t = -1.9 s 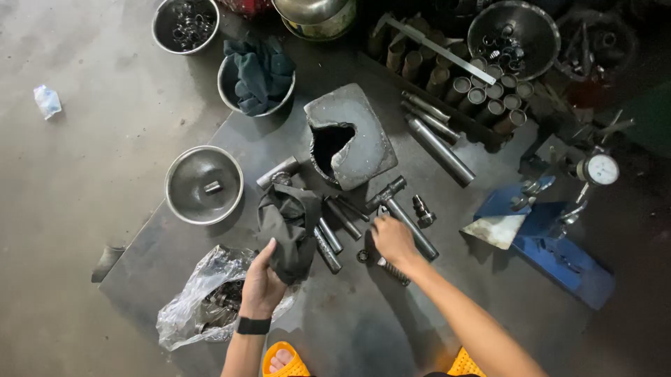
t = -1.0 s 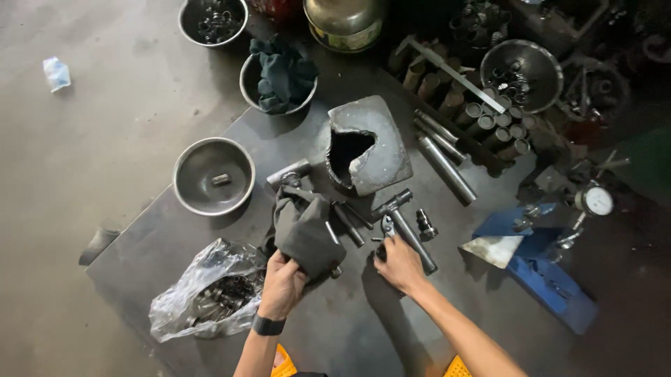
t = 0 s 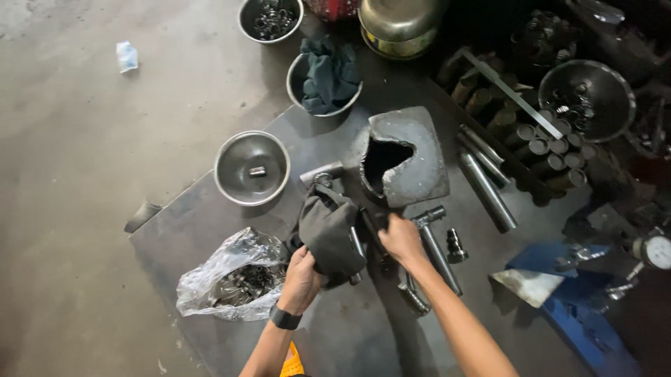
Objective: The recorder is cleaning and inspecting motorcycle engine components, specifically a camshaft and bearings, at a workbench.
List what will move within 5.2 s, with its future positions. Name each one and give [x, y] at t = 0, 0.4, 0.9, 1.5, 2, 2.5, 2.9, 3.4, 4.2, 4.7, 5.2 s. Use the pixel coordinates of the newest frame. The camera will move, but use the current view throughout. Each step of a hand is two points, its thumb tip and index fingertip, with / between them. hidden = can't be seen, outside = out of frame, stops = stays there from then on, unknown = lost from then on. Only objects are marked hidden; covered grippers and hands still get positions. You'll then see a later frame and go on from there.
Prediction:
dark gray rag: [330, 232] [326, 230] [341, 229] [338, 230] [338, 232] [342, 235] [346, 236] [348, 235] [343, 223] [354, 230] [354, 229]
short dark steel camshaft: [455, 246] [455, 246] [455, 246] [455, 246] [464, 244] [456, 244] [394, 225] [389, 234] [402, 230] [402, 241] [388, 242]
dark steel punch: [384, 220] [397, 239] [405, 235] [407, 232] [394, 227] stops
left hand: [317, 246]/[327, 236] [352, 248]/[351, 261] [332, 240]/[343, 244] [329, 237]/[339, 229] [324, 238]/[333, 228] [342, 237]/[363, 230] [382, 240]/[388, 231] [379, 238]/[385, 232] [369, 236]/[370, 230] [380, 237]/[385, 229] [375, 240]/[379, 231]
right hand: [383, 231]/[391, 224] [405, 238]/[406, 234] [398, 233]/[408, 241] [399, 239]/[411, 234] [461, 248]/[478, 240] [451, 258]/[474, 245] [398, 245]/[406, 228] [390, 256]/[397, 234] [405, 251]/[408, 238] [399, 259]/[404, 241] [406, 249]/[402, 258]

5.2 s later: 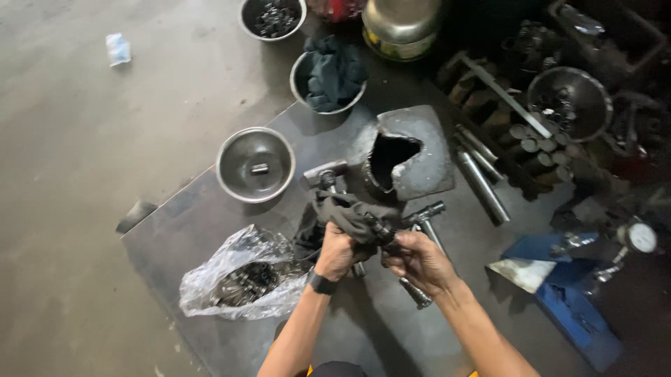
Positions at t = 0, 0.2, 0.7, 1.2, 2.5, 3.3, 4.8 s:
dark gray rag: [346, 220] [338, 217] [342, 216] [345, 224] [337, 249] stops
short dark steel camshaft: [382, 230] [427, 228] [385, 275] [378, 270] stops
left hand: [368, 230]/[373, 221] [348, 214]/[352, 209] [342, 219]/[345, 206] [345, 238]/[355, 227] [226, 261]/[225, 261] [240, 301]/[242, 278] [368, 225]/[371, 205]
right hand: [400, 236]/[397, 245] [434, 230]/[423, 226] [381, 287]/[394, 280] [386, 243]/[387, 228] [278, 246]/[270, 237] [276, 277]/[277, 272] [401, 238]/[405, 213]

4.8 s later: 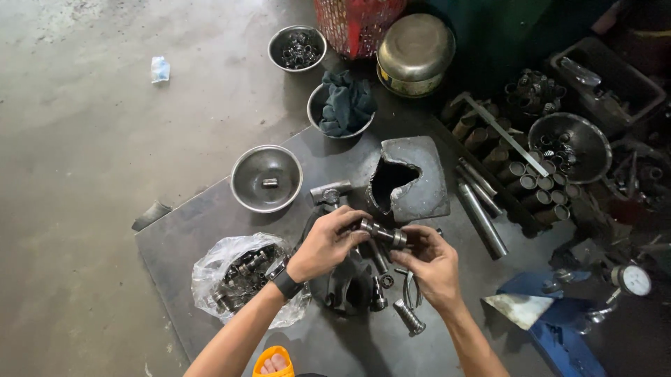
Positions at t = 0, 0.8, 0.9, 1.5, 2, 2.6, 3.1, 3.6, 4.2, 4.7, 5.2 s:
steel camshaft with brass-tinted end: [384, 234] [376, 234] [376, 234] [358, 216] [408, 166] [403, 167] [405, 167] stops
small ball bearing: [399, 240] [391, 241] [392, 241] [403, 195] [411, 165] stops
steel hammer with tubular handle: [426, 244] [426, 244] [426, 244] [426, 244] [426, 244] [426, 244] [426, 244] [426, 244] [426, 239] [445, 261] [429, 129]
dark steel punch: hidden hidden hidden hidden [385, 237] [387, 233] [410, 251] [416, 133] [403, 135] [403, 139] [399, 147]
left hand: [366, 236]/[370, 219] [362, 238]/[364, 219] [362, 237]/[363, 219] [352, 219]/[349, 200] [412, 174]/[405, 160] [401, 170]/[402, 159] [402, 169]/[404, 159] [405, 167]/[406, 149] [406, 156]/[407, 143] [405, 157]/[404, 142] [403, 163]/[411, 150]
right hand: [396, 253]/[402, 231] [388, 252]/[387, 234] [387, 253]/[391, 231] [398, 240]/[399, 223] [439, 238]/[434, 236] [383, 244]/[385, 239] [404, 267]/[402, 259] [414, 149]/[415, 143] [423, 242]/[431, 235] [439, 254]/[441, 247] [435, 161]/[441, 128]

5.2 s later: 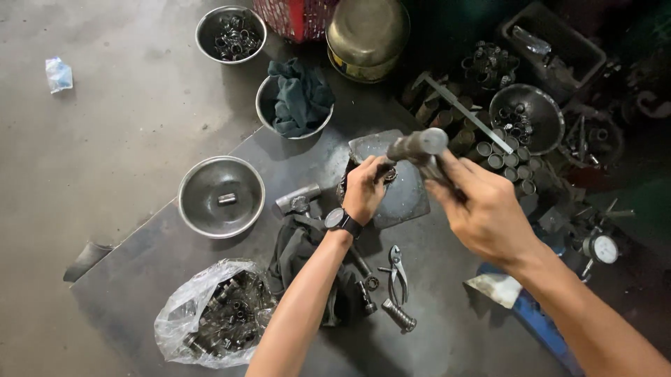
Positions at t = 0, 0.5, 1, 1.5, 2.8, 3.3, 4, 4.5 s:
small ball bearing: [390, 174] [388, 173] [389, 170] [392, 169] hidden [452, 166] [423, 216] [419, 212]
steel hammer with tubular handle: [432, 163] [416, 161] [416, 163] [439, 170] [434, 268] stops
dark steel punch: [383, 165] [382, 164] [383, 161] [387, 160] [385, 157] [358, 168] [357, 241] [406, 273]
left hand: [383, 174]/[391, 159] [381, 174]/[389, 160] [383, 171]/[388, 156] [382, 169]/[389, 157] [381, 168]/[383, 157] [362, 174]/[361, 163] [363, 252]/[362, 244] [397, 296]/[391, 286]
right hand: [431, 188]/[435, 149] [421, 181]/[421, 146] [415, 180]/[417, 138] [429, 188]/[441, 152] [385, 169]/[394, 160] [439, 169]/[455, 159] [416, 222]/[433, 215] [402, 278]/[401, 284]

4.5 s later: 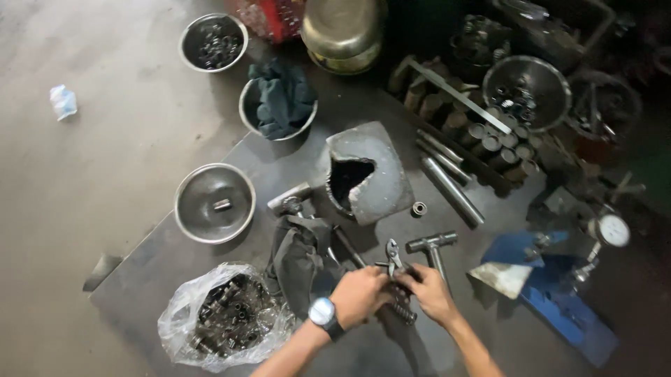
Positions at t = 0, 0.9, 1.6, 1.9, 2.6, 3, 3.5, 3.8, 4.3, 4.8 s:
dark gray rag: [304, 260] [304, 260] [304, 260] [304, 260] [286, 274] [286, 263] [285, 264] [286, 258] [284, 253] [272, 248]
steel camshaft with brass-tinted end: hidden hidden hidden [342, 187] [261, 236] [259, 251] [263, 254] [249, 237] [258, 238] [268, 251]
dark steel punch: [396, 272] [418, 283] [413, 286] [404, 292] stops
left hand: [387, 297]/[380, 287] [357, 185]/[358, 183] [353, 198]/[357, 188] [338, 199]/[347, 183] [248, 254]/[250, 239] [254, 271]/[244, 246] [259, 267]/[251, 246] [238, 250]/[244, 242] [259, 258]/[255, 250] [275, 267]/[256, 255]
right hand: [397, 277]/[398, 283] [411, 288]/[423, 291] [417, 292]/[428, 290] [382, 287]/[385, 283] [321, 251]/[315, 249] [301, 228]/[291, 231] [291, 234]/[283, 235] [312, 229]/[304, 237] [298, 248]/[295, 246] [287, 242]/[280, 243]

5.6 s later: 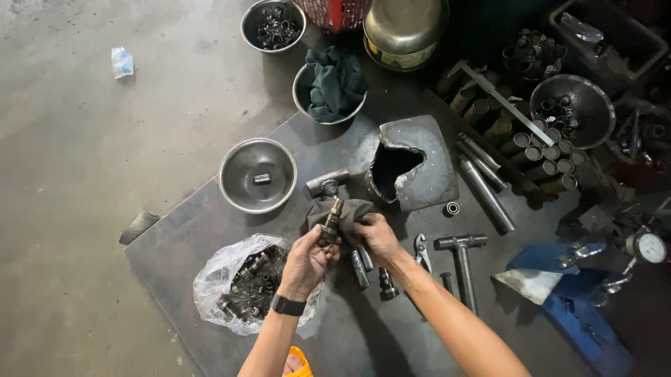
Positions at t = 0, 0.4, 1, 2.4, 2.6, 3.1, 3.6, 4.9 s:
dark gray rag: [346, 218] [349, 233] [349, 225] [337, 226] [342, 230] stops
steel camshaft with brass-tinted end: [331, 221] [324, 219] [333, 220] [311, 211] [328, 226] [463, 229] [468, 201] [467, 198]
left hand: [318, 229]/[330, 233] [326, 235]/[311, 222] [335, 238]/[326, 222] [315, 231]/[308, 228] [325, 243]/[309, 234] [440, 264]/[438, 237] [412, 269]/[412, 255] [254, 273]/[249, 266]
right hand: [346, 224]/[341, 219] [355, 228]/[350, 227] [352, 222]/[344, 223] [336, 228]/[334, 225] [346, 245]/[344, 243] [445, 239]/[441, 239] [461, 213]/[474, 216] [384, 299]/[384, 284]

